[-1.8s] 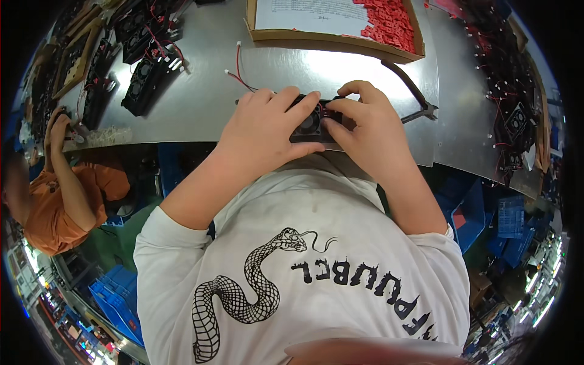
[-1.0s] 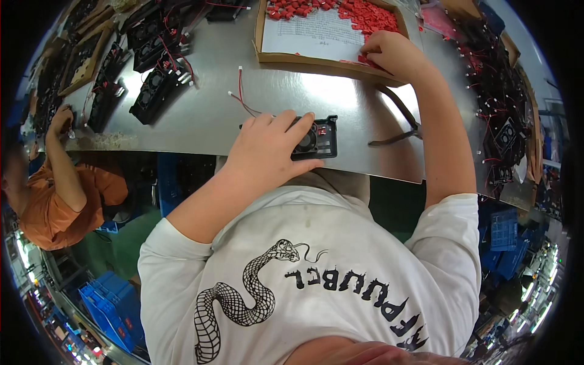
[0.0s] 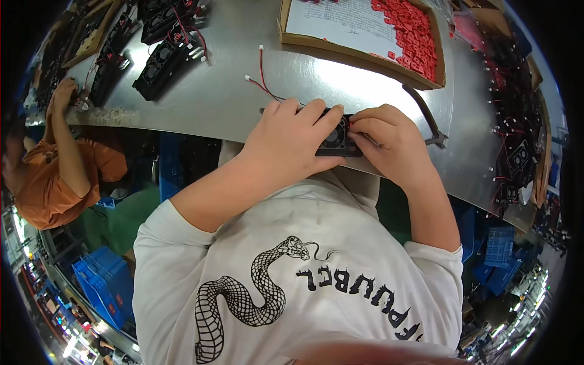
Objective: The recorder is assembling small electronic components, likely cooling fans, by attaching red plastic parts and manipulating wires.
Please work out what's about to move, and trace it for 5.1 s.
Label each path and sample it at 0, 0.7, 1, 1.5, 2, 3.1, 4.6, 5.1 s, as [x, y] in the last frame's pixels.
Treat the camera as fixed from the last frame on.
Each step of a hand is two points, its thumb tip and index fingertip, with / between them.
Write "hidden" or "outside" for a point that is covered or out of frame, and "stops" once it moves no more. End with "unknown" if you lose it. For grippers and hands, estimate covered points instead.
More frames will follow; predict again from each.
black dual-fan assembly with wires: [315, 132] [314, 131] [318, 130] [330, 135] [328, 138] stops
dark-handled cutting pliers: [432, 130] [432, 130] [433, 133] [404, 147] [379, 137] [395, 142] [398, 148] [392, 148]
small red plastic clip: [351, 121] [348, 126] [352, 128] [366, 134] [362, 136] [360, 136] [363, 140] [363, 141]
left hand: [333, 160]/[337, 111] [331, 159]/[334, 111] [335, 161]/[339, 114] [342, 161]/[352, 119] [342, 161]/[352, 119] [341, 165]/[347, 118] [336, 170]/[352, 125] [338, 168]/[353, 125]
right hand: [358, 138]/[356, 127] [396, 139]/[418, 93] [419, 117]/[417, 103] [496, 167]/[461, 166] [471, 173]/[440, 153] [453, 161]/[449, 107] [452, 199]/[463, 130] [437, 186]/[432, 139]

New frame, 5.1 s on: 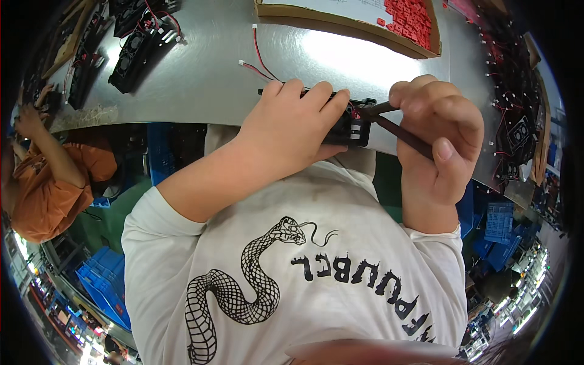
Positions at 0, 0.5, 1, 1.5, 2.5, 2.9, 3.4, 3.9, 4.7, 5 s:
black dual-fan assembly with wires: [318, 118] [319, 115] [318, 116] [320, 114] [290, 95] [138, 57] stops
black dual-fan assembly with wires: hidden hidden hidden hidden hidden hidden [517, 66] [438, 18] [295, 23] [247, 37]
dark-handled cutting pliers: [389, 119] [403, 119] [398, 118] [386, 127] [380, 106] [406, 107] [411, 72] stops
small red plastic clip: [355, 114] [357, 113] [354, 114] [356, 111] [334, 87] hidden hidden hidden hidden hidden
left hand: [329, 145]/[343, 97] [328, 142]/[345, 96] [329, 143]/[345, 97] [331, 143]/[344, 95] [311, 123]/[324, 69] [130, 29]/[108, 2] [154, 59]/[129, 25] [362, 118]/[385, 66] [305, 52]/[243, 1] [264, 70]/[222, 8]
right hand: [443, 162]/[436, 108] [470, 163]/[484, 104] [462, 157]/[478, 97] [432, 185]/[458, 152] [463, 145]/[482, 134] [411, 95]/[431, 83] [515, 74]/[526, 67] [440, 38]/[458, 12] [284, 19]/[289, 2] outside

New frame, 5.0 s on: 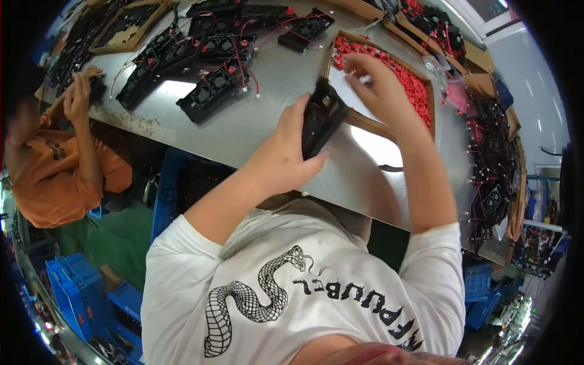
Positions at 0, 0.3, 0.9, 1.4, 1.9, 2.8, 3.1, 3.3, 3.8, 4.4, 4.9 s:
black dual-fan assembly with wires: [319, 123] [302, 148] [323, 168] [329, 173] stops
dark-handled cutting pliers: [394, 168] [394, 168] [394, 168] [394, 168] [394, 168] [394, 168] [394, 168] [394, 168] [394, 168] [394, 168] [414, 156]
small red plastic clip: hidden hidden hidden hidden hidden hidden [390, 131] [360, 177] [358, 171] stops
left hand: [324, 152]/[308, 93] [294, 166]/[320, 125] [333, 201]/[340, 146] [339, 204]/[351, 159] [341, 199]/[348, 159] [343, 204]/[349, 165] [342, 203]/[349, 164] [343, 203]/[350, 163] [341, 202]/[348, 161] stops
right hand: [351, 83]/[343, 67] [358, 75]/[353, 69] [361, 178]/[365, 168] [356, 189]/[359, 177] [359, 182]/[360, 172] [400, 123]/[399, 114] [393, 136]/[397, 130] [368, 183]/[368, 178] [365, 189]/[359, 181] [369, 187]/[366, 175] [393, 144]/[407, 121]

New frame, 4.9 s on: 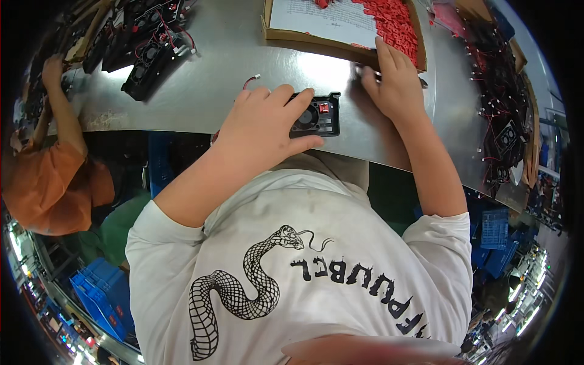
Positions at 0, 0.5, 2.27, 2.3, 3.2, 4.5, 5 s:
black dual-fan assembly with wires: [293, 115] [296, 112] [296, 114] [297, 116] [300, 120] [306, 124] [307, 120]
dark-handled cutting pliers: [401, 79] [380, 104] [358, 84] [361, 88] [358, 112] [355, 108] [374, 112]
small red plastic clip: [324, 108] [331, 108] [331, 110] [332, 112] [334, 116] [340, 121] [340, 121]
left hand: [314, 142]/[309, 94] [314, 139]/[318, 96] [317, 143]/[316, 100] [318, 145]/[316, 101] [317, 144]/[317, 103] [326, 151]/[324, 107] [317, 149]/[328, 110]
right hand: [370, 68]/[382, 38] [474, 102]/[413, 100] [446, 81]/[375, 61] [458, 91]/[391, 61] [442, 143]/[402, 102] [444, 157]/[396, 73] [413, 146]/[359, 130]

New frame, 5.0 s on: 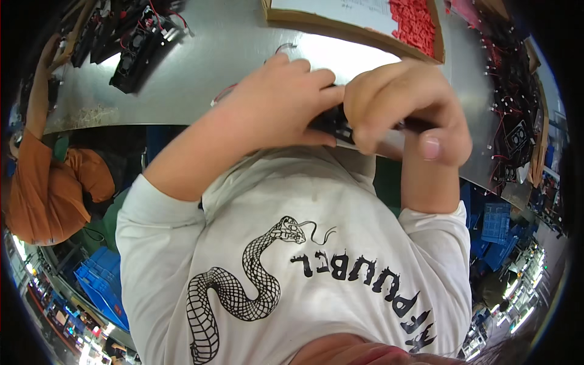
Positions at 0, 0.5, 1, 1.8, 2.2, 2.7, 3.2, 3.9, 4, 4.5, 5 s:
black dual-fan assembly with wires: [318, 109] [317, 113] [317, 115] [317, 114] [318, 115] [257, 43] [143, 49] stops
black dual-fan assembly with wires: hidden hidden hidden hidden hidden hidden [515, 141] [388, 97] [341, 107] [281, 101] [279, 94]
dark-handled cutting pliers: [411, 124] [397, 112] [394, 134] [398, 131] [397, 133] [424, 113] [392, 77] stops
left hand: [326, 140]/[340, 97] [329, 140]/[336, 93] [329, 142]/[337, 93] [330, 143]/[337, 94] [329, 144]/[339, 96] [274, 58]/[271, 8] [224, 71]/[220, 22] [380, 188]/[431, 174] [373, 177]/[422, 166] [285, 126]/[289, 62] [299, 119]/[292, 67]
right hand: [443, 161]/[383, 135] [498, 162]/[471, 72] [451, 229]/[460, 157] [466, 204]/[467, 138] [471, 182]/[463, 143] [409, 164]/[438, 124] [507, 144]/[512, 157] [398, 139]/[409, 126] [368, 172]/[381, 150] [357, 8]/outside [345, 3]/outside

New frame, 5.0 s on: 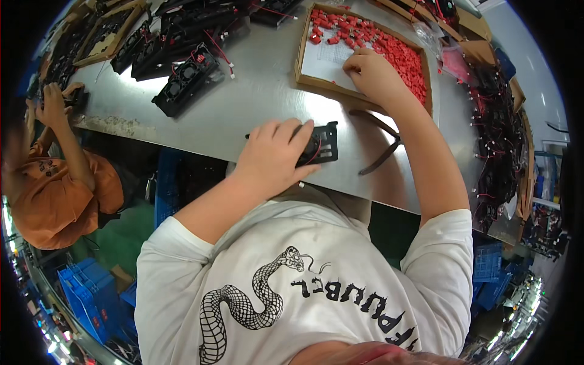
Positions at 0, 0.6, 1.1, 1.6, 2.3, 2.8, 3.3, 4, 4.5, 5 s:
black dual-fan assembly with wires: [297, 146] [303, 151] [304, 152] [295, 150] [311, 155] [311, 154] [312, 154] [311, 158] [304, 156] [320, 156]
dark-handled cutting pliers: [387, 141] [387, 141] [387, 141] [387, 141] [387, 141] [387, 141] [387, 141] [387, 141] [387, 141] [405, 159]
small red plastic clip: hidden hidden hidden hidden hidden [371, 76] [371, 76] [341, 151] [333, 151] [348, 153]
left hand: [310, 168]/[310, 124] [316, 180]/[308, 122] [316, 182]/[317, 124] [310, 175]/[315, 129] [324, 181]/[326, 133] [325, 179]/[326, 134] [325, 180]/[327, 134] [324, 182]/[327, 136] [318, 180]/[319, 135] [330, 179]/[335, 138]
right hand: [354, 70]/[350, 66] [348, 148]/[352, 133] [340, 155]/[352, 145] [353, 158]/[351, 133] [397, 69]/[397, 64] [407, 74]/[408, 68] [373, 81]/[371, 74] [348, 157]/[345, 148] [358, 170]/[352, 133] [463, 178]/[412, 154]

